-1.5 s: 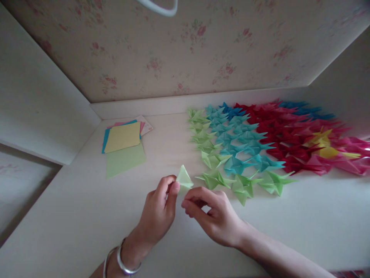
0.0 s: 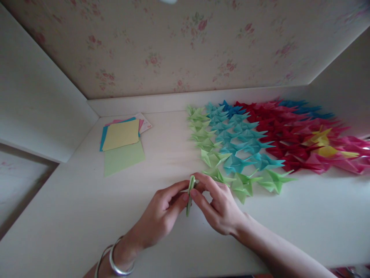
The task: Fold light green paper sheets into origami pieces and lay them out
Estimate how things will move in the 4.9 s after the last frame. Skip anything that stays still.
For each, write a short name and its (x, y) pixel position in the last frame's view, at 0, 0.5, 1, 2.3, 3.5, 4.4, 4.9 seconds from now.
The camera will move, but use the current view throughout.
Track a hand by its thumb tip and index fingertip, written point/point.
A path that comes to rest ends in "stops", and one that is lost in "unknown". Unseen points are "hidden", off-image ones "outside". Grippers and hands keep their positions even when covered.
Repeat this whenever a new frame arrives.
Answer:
light green origami piece: (190, 193) (186, 193) (181, 194) (181, 196) (184, 190) (181, 197) (178, 191)
left hand: (192, 194)/(201, 179) (182, 190)/(190, 177) (179, 191)/(189, 179) (180, 183)/(180, 175) (178, 185)/(181, 177) (180, 183)/(181, 178) (174, 177)/(175, 174)
right hand: (194, 192)/(190, 182) (194, 189)/(187, 178) (187, 201)/(184, 186) (197, 200)/(181, 194) (192, 189)/(189, 187) (188, 193)/(184, 186) (184, 192)/(186, 206)

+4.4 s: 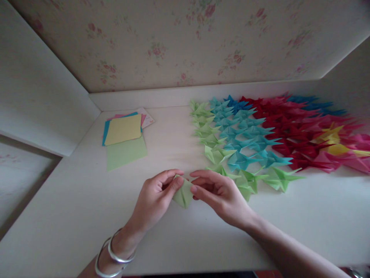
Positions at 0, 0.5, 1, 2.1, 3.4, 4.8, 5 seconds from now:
light green origami piece: (184, 192) (182, 186) (183, 188) (194, 178) (190, 189) stops
left hand: (183, 179)/(184, 174) (177, 173)/(178, 170) (178, 174)/(177, 174) (184, 191)/(191, 178) (181, 187)/(189, 183) (188, 184)/(196, 181) (188, 184)/(195, 183)
right hand: (191, 189)/(187, 181) (188, 188)/(189, 202) (186, 188)/(189, 204) (200, 184)/(193, 163) (199, 189)/(191, 186) (195, 181)/(194, 179) (194, 183)/(193, 181)

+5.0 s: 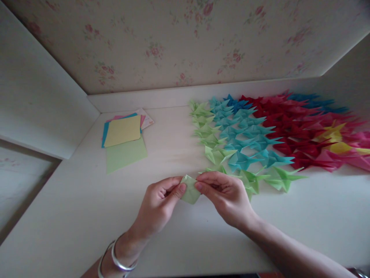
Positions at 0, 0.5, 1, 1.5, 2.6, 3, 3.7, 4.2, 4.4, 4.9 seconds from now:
light green origami piece: (190, 190) (186, 194) (189, 184) (194, 200) (191, 184) (188, 187) (189, 197) (192, 186) (193, 188) (193, 193)
left hand: (188, 185)/(195, 184) (181, 182)/(186, 178) (186, 187)/(184, 203) (185, 196)/(189, 189) (188, 189)/(193, 183) (187, 186)/(191, 192) (188, 187)/(189, 195) (187, 188)/(192, 183) (187, 186)/(194, 184) (189, 187)/(194, 190)
right hand: (195, 184)/(194, 182) (201, 195)/(190, 187) (198, 186)/(192, 190) (202, 191)/(196, 189) (198, 187)/(194, 188) (191, 188)/(190, 196) (189, 190)/(190, 202) (193, 183)/(194, 196) stops

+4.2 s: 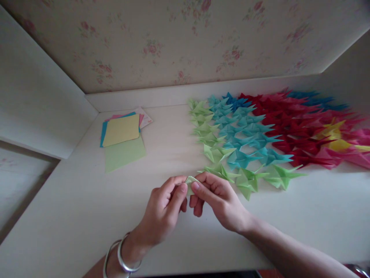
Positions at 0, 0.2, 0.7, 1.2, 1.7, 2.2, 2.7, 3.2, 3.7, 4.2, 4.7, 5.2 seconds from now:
light green origami piece: (190, 185) (191, 186) (192, 191) (185, 178) (187, 181) (189, 179) (189, 181) (187, 176) (190, 165) (200, 155) (202, 155) (198, 146)
left hand: (185, 186)/(191, 182) (186, 185)/(192, 182) (188, 186)/(193, 189) (178, 178)/(177, 171) (181, 176)/(188, 178) (186, 185)/(189, 173) (184, 182)/(192, 181) (172, 172)/(176, 175) (166, 165)/(168, 166) (179, 151)/(181, 155) (184, 153)/(187, 153) (172, 142)/(175, 148)
right hand: (191, 181)/(193, 194) (192, 180)/(193, 194) (192, 180)/(193, 196) (196, 177)/(190, 176) (195, 176)/(185, 175) (197, 179)/(188, 173) (193, 183)/(190, 184) (199, 172)/(194, 173) (215, 158)/(209, 163) (217, 151)/(213, 151) (217, 148)/(213, 156) (216, 139)/(211, 140)

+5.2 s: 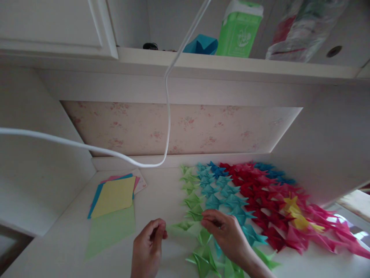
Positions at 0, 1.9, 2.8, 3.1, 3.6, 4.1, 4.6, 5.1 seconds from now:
light green origami piece: (188, 229) (177, 166) stops
light green origami piece: (204, 261) (204, 261) (204, 261) (204, 261) (204, 261) (207, 261) (169, 188) (171, 176)
light green origami piece: (266, 261) (266, 261) (266, 261) (266, 261) (266, 261) (266, 261) (262, 267) (266, 271)
left hand: (165, 224)/(167, 227) (172, 242)/(174, 246) (173, 245)/(175, 249) (173, 244)/(175, 248) (187, 275)/(194, 255) (191, 258)/(196, 259) (158, 193)/(157, 194) (164, 180)/(163, 175)
right hand: (203, 221)/(199, 220) (183, 165)/(183, 162) unknown

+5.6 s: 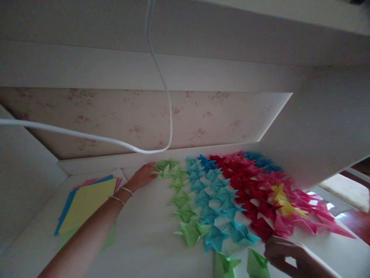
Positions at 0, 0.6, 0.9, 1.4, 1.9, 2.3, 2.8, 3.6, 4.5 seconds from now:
light green origami piece: (258, 265) (241, 236) (189, 209) (160, 180) (161, 185) stops
light green origami piece: (225, 266) (225, 266) (225, 266) (225, 266) (225, 266) (225, 266) outside (162, 194) (160, 196)
left hand: (158, 173)/(159, 167) (158, 169)/(159, 165) (153, 171)/(153, 166) (132, 207)/(135, 206) outside outside outside/(201, 271) (147, 198)/(156, 193) (82, 273)/(91, 254)
right hand: (270, 262)/(270, 263) (252, 233)/(249, 236) (202, 203)/(199, 208) (161, 179)/(161, 174) (184, 188)/(180, 185) (211, 216)/(207, 216) (232, 226)/(226, 225) (228, 233)/(223, 231) (199, 257)/(196, 262)

